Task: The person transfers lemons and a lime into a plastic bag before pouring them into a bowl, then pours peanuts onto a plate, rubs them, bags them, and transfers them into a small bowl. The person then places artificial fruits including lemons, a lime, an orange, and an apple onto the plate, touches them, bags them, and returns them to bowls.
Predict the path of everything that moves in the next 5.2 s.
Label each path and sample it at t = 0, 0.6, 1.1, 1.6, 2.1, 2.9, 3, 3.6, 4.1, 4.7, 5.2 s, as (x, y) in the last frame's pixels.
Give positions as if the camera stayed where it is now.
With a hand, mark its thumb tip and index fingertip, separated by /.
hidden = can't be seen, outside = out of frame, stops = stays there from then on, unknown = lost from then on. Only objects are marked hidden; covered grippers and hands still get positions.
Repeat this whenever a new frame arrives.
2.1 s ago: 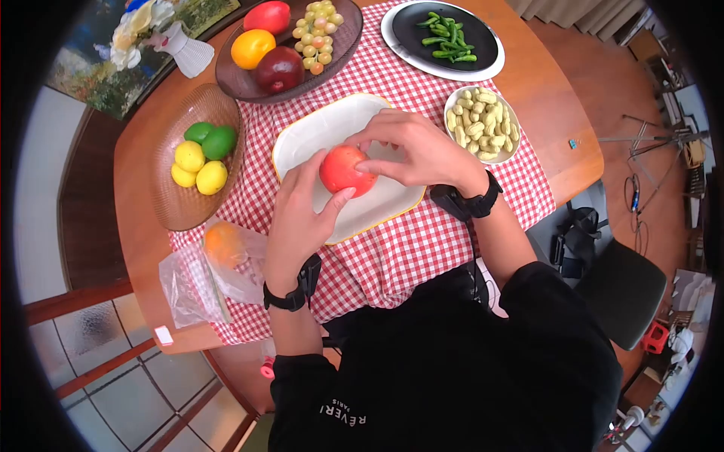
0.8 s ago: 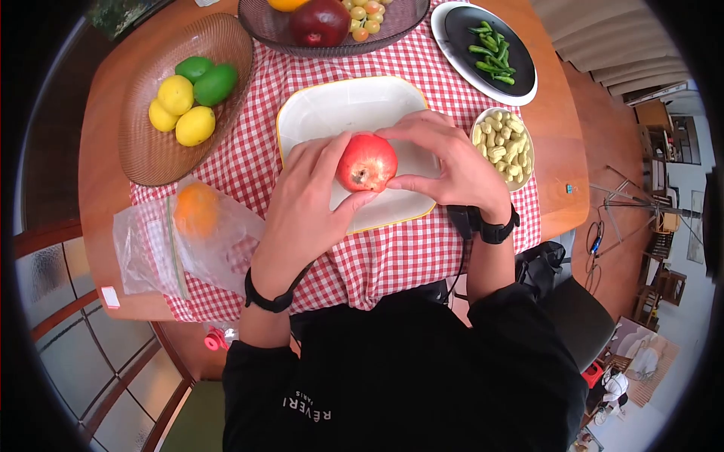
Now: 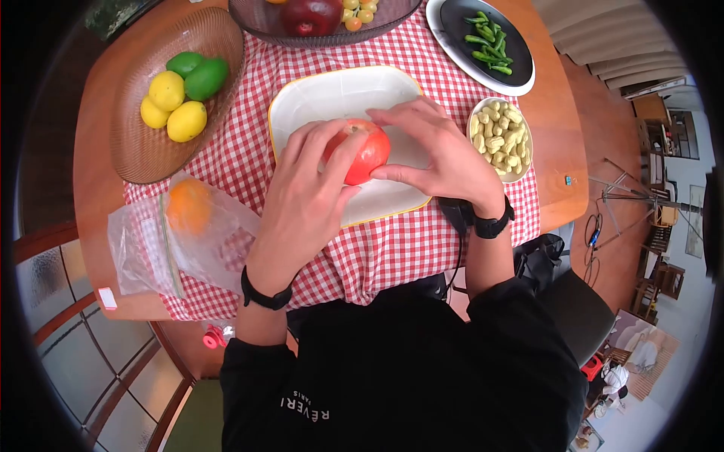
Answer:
left hand: (356, 191)/(362, 127) (357, 194)/(360, 125) (357, 197)/(367, 135) (349, 191)/(356, 131) (345, 181)/(339, 128) (347, 181)/(355, 127) (356, 186)/(359, 132) (362, 192)/(357, 122) (363, 202)/(369, 135) (362, 192)/(362, 127) (354, 191)/(361, 127)

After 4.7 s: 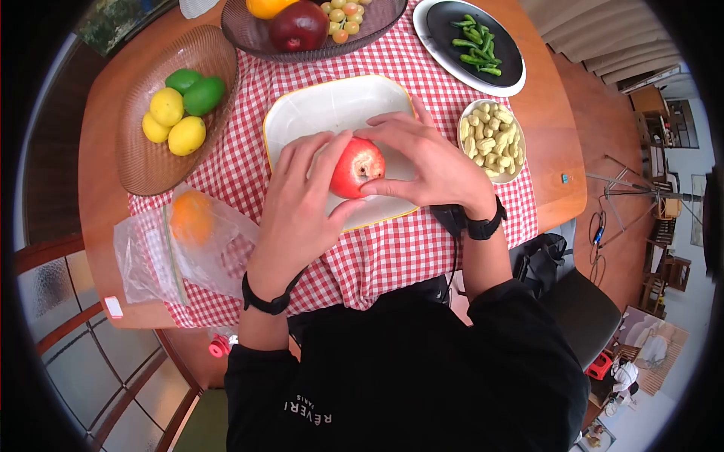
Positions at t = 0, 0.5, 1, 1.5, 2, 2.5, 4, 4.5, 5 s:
bright red apple: (355, 168) (352, 163) (357, 163) (369, 125) (371, 117) (372, 119) (217, 267) stops
left hand: (354, 199)/(349, 136) (347, 198)/(348, 136) (346, 197)/(350, 141) (358, 199)/(362, 145) (352, 209)/(379, 191) (309, 291)/(307, 297) unknown
right hand: (369, 192)/(359, 138) (369, 187)/(358, 127) (366, 192)/(358, 130) (378, 165)/(388, 93) (380, 163)/(384, 95) (380, 166)/(394, 86) (386, 272)/(365, 274) (465, 230)/(463, 222) (475, 239)/(465, 230)

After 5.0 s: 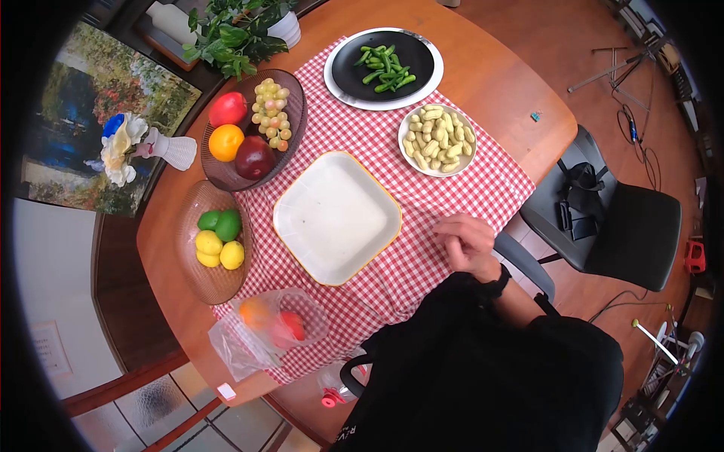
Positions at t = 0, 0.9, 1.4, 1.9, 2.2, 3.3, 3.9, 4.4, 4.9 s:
left hand: (342, 381)/(345, 377) (366, 372)/(370, 367) (359, 366)/(363, 362) (362, 352)/(368, 349) (362, 348)/(368, 347) (352, 352)/(359, 351) (349, 371)/(357, 368) (335, 386)/(344, 375) (266, 204)/(235, 185)
right hand: (453, 231)/(437, 230) (505, 299)/(511, 309) (500, 301)/(503, 311) (525, 361)/(520, 370) (519, 387)/(512, 395) (516, 368)/(508, 375) (489, 288)/(502, 301) (365, 148)/(367, 180) (367, 104)/(358, 128)

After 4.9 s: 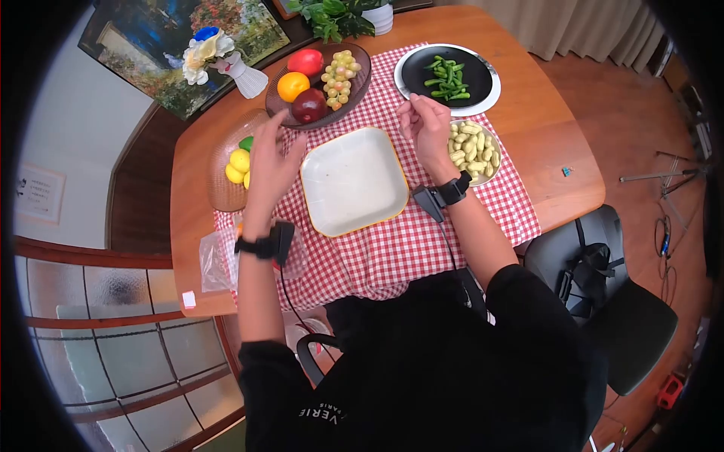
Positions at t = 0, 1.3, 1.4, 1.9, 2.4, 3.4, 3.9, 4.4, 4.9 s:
dark red apple: (309, 106) (331, 236) (331, 240) (332, 247) (332, 247) (332, 250) (332, 249) (348, 182) (351, 172)
left hand: (302, 138)/(286, 115) (341, 254)/(310, 236) (339, 258)/(310, 245) (344, 263)/(316, 256) (344, 264)/(317, 258) (346, 268)/(315, 262) (347, 267)/(315, 257) (346, 194)/(334, 170) (333, 169)/(326, 158)
right hand: (413, 95)/(399, 111) (408, 101)/(391, 115) (403, 105)/(387, 120) (398, 109)/(383, 125) (389, 115)/(376, 133) (382, 121)/(374, 137) (388, 117)/(378, 133) (371, 130)/(362, 136) (359, 161)/(363, 146)

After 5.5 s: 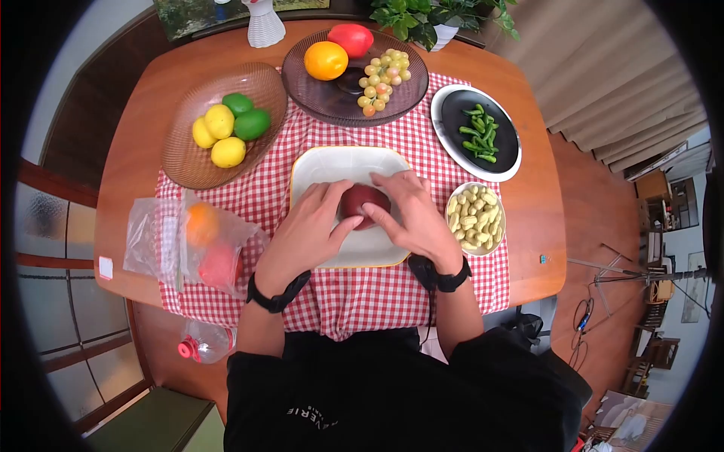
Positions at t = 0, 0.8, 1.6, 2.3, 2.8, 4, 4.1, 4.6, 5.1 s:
dark red apple: (364, 207) (361, 206) (363, 205) (363, 213) (363, 216) (358, 216) (356, 216) (359, 222) (360, 224)
left hand: (355, 218)/(350, 182) (359, 236)/(352, 182) (357, 227)/(365, 179) (363, 227)/(369, 190) (362, 231)/(363, 190) (359, 231)/(345, 189) (354, 226)/(342, 188) (353, 238)/(346, 191) (346, 244)/(356, 200)
right hand: (367, 210)/(376, 178) (357, 226)/(367, 180) (363, 229)/(374, 184) (367, 231)/(380, 202) (364, 225)/(367, 189) (368, 222)/(376, 194) (366, 231)/(376, 199) (364, 242)/(368, 202) (362, 233)/(369, 196)

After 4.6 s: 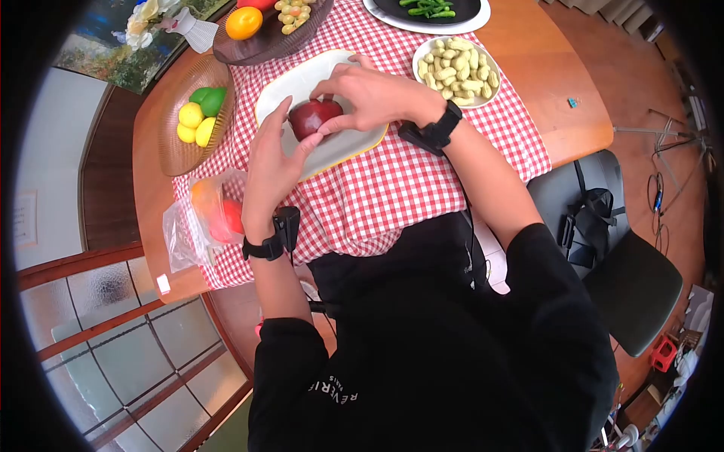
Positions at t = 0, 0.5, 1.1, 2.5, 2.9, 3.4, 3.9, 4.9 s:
left hand: (317, 138)/(290, 100) (317, 147)/(295, 100) (317, 132)/(302, 90) (310, 134)/(295, 95) (307, 130)/(289, 96) (315, 133)/(299, 92) (314, 125)/(302, 94) (309, 123)/(293, 93)
right hand: (324, 134)/(320, 100) (321, 128)/(322, 96) (321, 115)/(320, 82) (330, 126)/(314, 85) (326, 126)/(309, 80) (327, 127)/(309, 89) (327, 127)/(319, 94) (319, 120)/(310, 89)

